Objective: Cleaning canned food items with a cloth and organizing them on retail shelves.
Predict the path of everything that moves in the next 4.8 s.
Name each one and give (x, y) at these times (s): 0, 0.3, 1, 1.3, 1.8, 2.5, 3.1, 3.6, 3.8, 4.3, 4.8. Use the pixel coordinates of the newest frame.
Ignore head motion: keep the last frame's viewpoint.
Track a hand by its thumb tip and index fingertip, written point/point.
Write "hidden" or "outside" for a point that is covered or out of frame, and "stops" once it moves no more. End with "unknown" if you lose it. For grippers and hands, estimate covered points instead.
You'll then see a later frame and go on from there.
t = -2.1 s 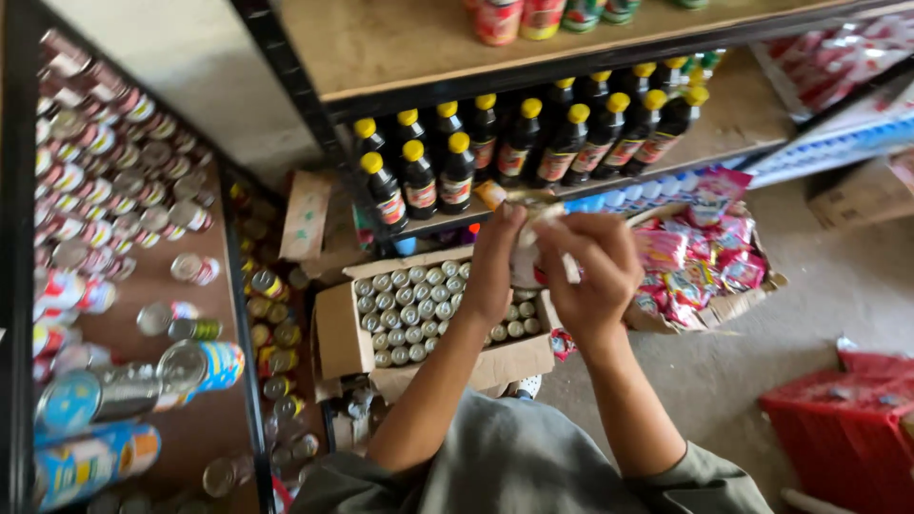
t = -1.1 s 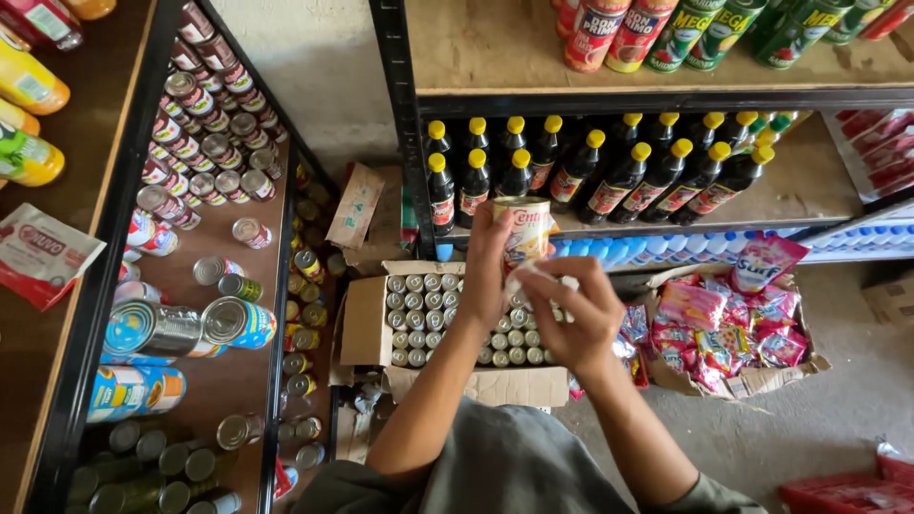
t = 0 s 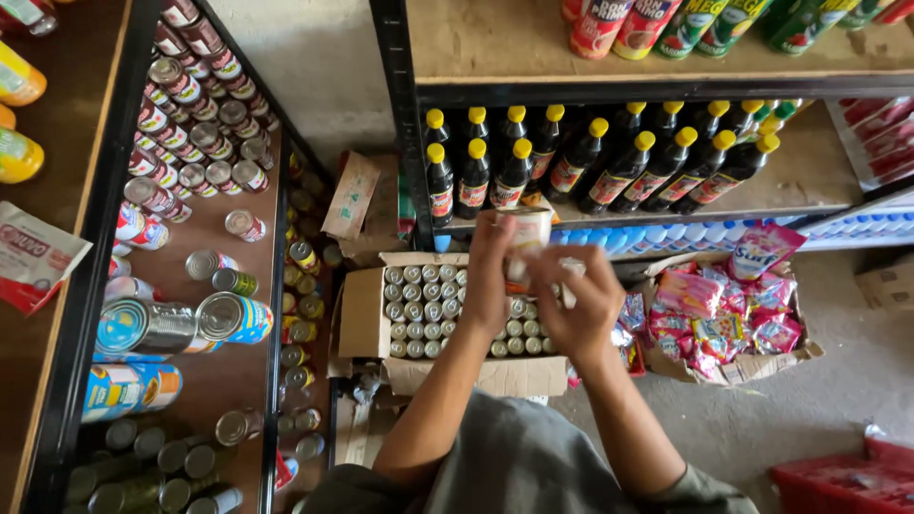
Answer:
small white-and-orange labeled tuna can: (523, 246) (516, 255) (519, 224) (531, 226) (531, 239) (536, 265) (522, 247) (525, 247) (543, 267) (532, 257) (528, 252)
small white wiping cloth: (564, 274) (527, 253) (527, 265) (551, 267) (541, 276) (553, 257) (539, 273) (535, 286) (560, 259) (547, 275) (566, 284)
left hand: (512, 222)/(517, 220) (508, 236)/(525, 231) (511, 209)/(515, 200) (528, 205)/(533, 186) (513, 225)/(527, 212) (528, 231)/(544, 223) (512, 231)/(523, 219) (512, 227)/(526, 220) (547, 235)/(562, 236) (549, 265)/(541, 224) (541, 247)/(533, 221)
right hand: (539, 264)/(536, 271) (530, 270)/(521, 264) (520, 255)/(516, 251) (537, 242)/(534, 241) (536, 275)/(532, 274) (554, 249)/(551, 250) (532, 266)/(532, 267) (531, 286)/(527, 283) (567, 251)/(565, 246) (551, 277)/(546, 270) (542, 276)/(538, 267)

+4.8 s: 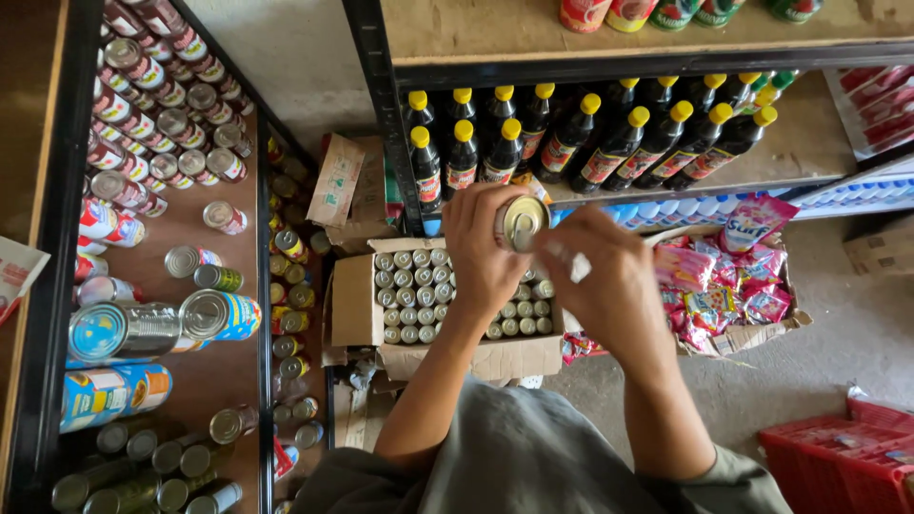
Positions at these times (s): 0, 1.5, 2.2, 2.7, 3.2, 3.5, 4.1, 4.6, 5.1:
small white wiping cloth: (563, 258) hidden (556, 242) (567, 247) (560, 241) (554, 252) (570, 229) (551, 238) (542, 249)
left hand: (536, 217)/(527, 189) (545, 222)/(532, 197) (548, 233)/(537, 198) (558, 234)/(547, 198) (541, 237)/(533, 200) (537, 235)/(536, 203) (550, 230)/(544, 204) (544, 234)/(539, 200) (539, 236)/(535, 203)
right hand: (537, 250)/(533, 240) (516, 236)/(510, 238) (539, 223)/(535, 221) (551, 223)/(541, 224) (552, 225)/(549, 226) (526, 232)/(521, 232) (557, 210)/(556, 210) (542, 227)/(540, 223) (541, 239)/(535, 239)

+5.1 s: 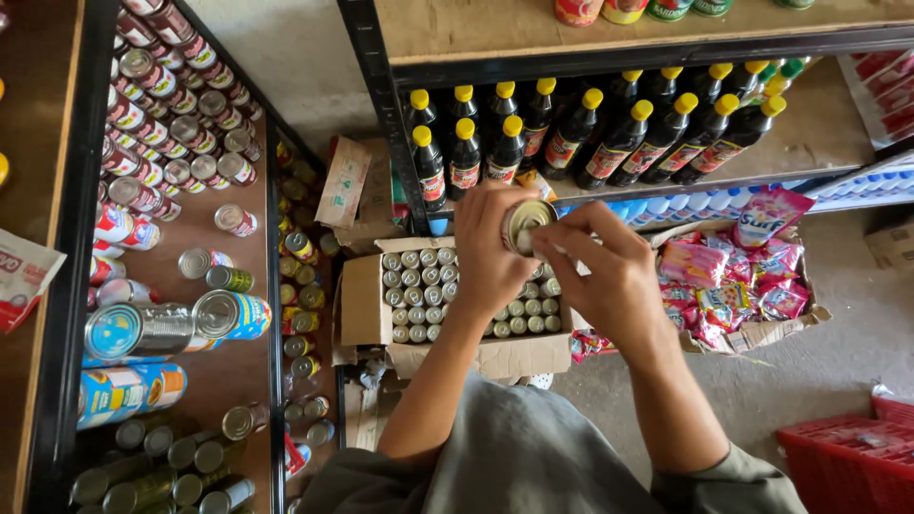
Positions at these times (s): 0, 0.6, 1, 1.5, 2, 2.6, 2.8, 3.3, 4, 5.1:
small white-and-orange labeled tuna can: (528, 227) (496, 206) (515, 209) (512, 213) (515, 219) (516, 223) (519, 226) (512, 226) (514, 226) (508, 217)
small white wiping cloth: (543, 244) (585, 224) (524, 244) (538, 228) (523, 243) (528, 242) (546, 240) (531, 232) (528, 242) (526, 216)
left hand: (541, 232)/(535, 199) (558, 218)/(523, 178) (478, 176)/(514, 190) (480, 182)/(518, 193) stops
right hand: (541, 235)/(536, 234) (584, 213)/(587, 209) (525, 241)/(516, 244) (515, 239)/(518, 235) (528, 242)/(514, 252) (530, 238)/(517, 250) (541, 228)/(529, 240) (534, 228)/(523, 239) (536, 241)/(522, 253) (533, 215)/(523, 228)

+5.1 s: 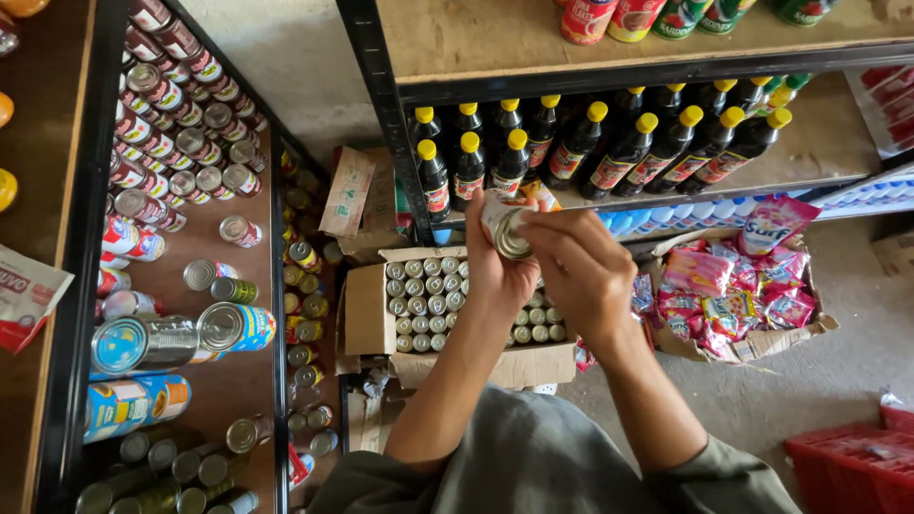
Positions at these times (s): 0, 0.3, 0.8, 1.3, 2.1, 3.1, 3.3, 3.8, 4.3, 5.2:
small white-and-orange labeled tuna can: (508, 226) (503, 227) (507, 226) (509, 227) (479, 116) outside outside outside outside hidden
small white wiping cloth: (526, 224) (523, 232) (525, 234) (536, 233) (550, 149) hidden hidden hidden hidden (555, 253)
left hand: (481, 192)/(518, 206) (471, 191)/(508, 203) (477, 186)/(518, 201) (480, 187)/(518, 197) (497, 87)/(469, 81) outside outside outside outside (522, 258)/(523, 242)
right hand: (532, 223)/(523, 236) (528, 229)/(517, 240) (531, 232)/(518, 244) (539, 231)/(528, 239) (546, 151)/(559, 144) (469, 62)/(476, 55) (479, 56)/(484, 52) (488, 67)/(496, 64) (477, 72)/(482, 67) (554, 248)/(556, 244)

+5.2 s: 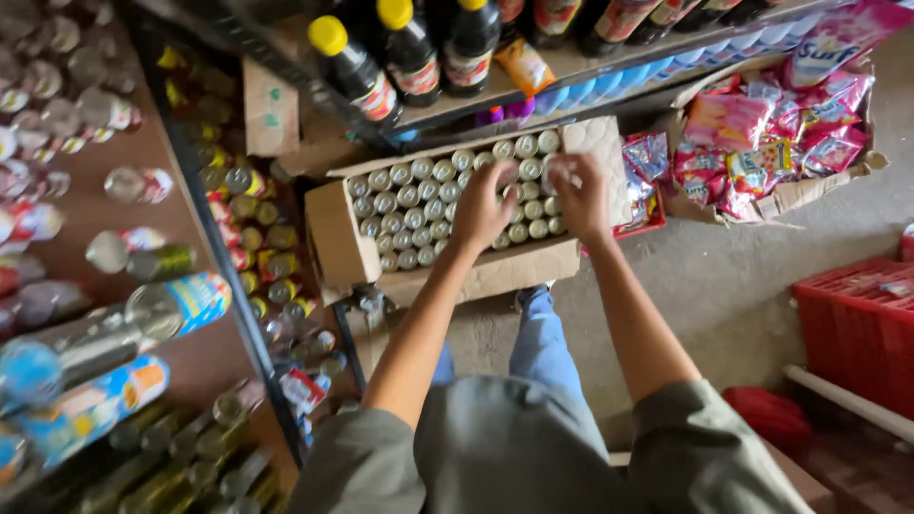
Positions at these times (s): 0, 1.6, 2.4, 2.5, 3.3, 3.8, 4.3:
small white wiping cloth: (557, 174) hidden hidden hidden hidden (437, 174) (459, 209)
small white-and-orange labeled tuna can: hidden (493, 124) (492, 111) (504, 99) (495, 199) (440, 72) (443, 111)
left hand: (514, 188)/(515, 167) (630, 264)/(639, 250) (642, 208)/(623, 180) (633, 210)/(609, 175) (475, 158)/(492, 107) (402, 56)/(453, 43) (406, 92)/(443, 43)
right hand: (556, 167)/(558, 160) (470, 151)/(492, 104) (471, 152)/(496, 88) (477, 148)/(507, 86) (519, 215)/(485, 197) (437, 231)/(427, 150) (458, 282)/(455, 168)

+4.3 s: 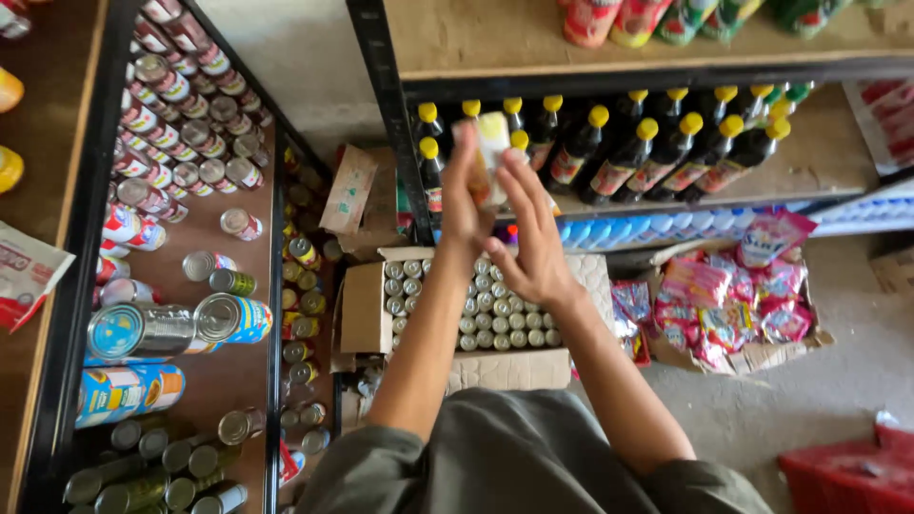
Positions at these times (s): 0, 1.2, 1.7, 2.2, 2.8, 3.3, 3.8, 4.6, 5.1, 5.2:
small white wiping cloth: (497, 186) (500, 201) (491, 208) (496, 181) (520, 179) (527, 187) (502, 204) (501, 208) (498, 221) (503, 208)
small white-and-orange labeled tuna can: (488, 154) (500, 168) (487, 173) (496, 157) (520, 193) (522, 186) (505, 175) (506, 178) (498, 184) (502, 192)
left hand: (471, 132)/(495, 120) (501, 150)/(508, 148) (470, 149)/(491, 151) (484, 135)/(497, 130) (516, 149)/(541, 146) (520, 162)/(534, 157) (502, 154)/(519, 155) (496, 156)/(517, 158) (483, 168)/(494, 167) (487, 170)/(501, 170)
right hand: (488, 237)/(499, 161) (489, 270)/(496, 194) (483, 263)/(485, 196) (485, 247)/(493, 175) (516, 228)/(522, 152) (518, 239)/(529, 164) (503, 255)/(503, 184) (501, 250)/(503, 187) (493, 269)/(499, 199) (499, 245)/(506, 175)

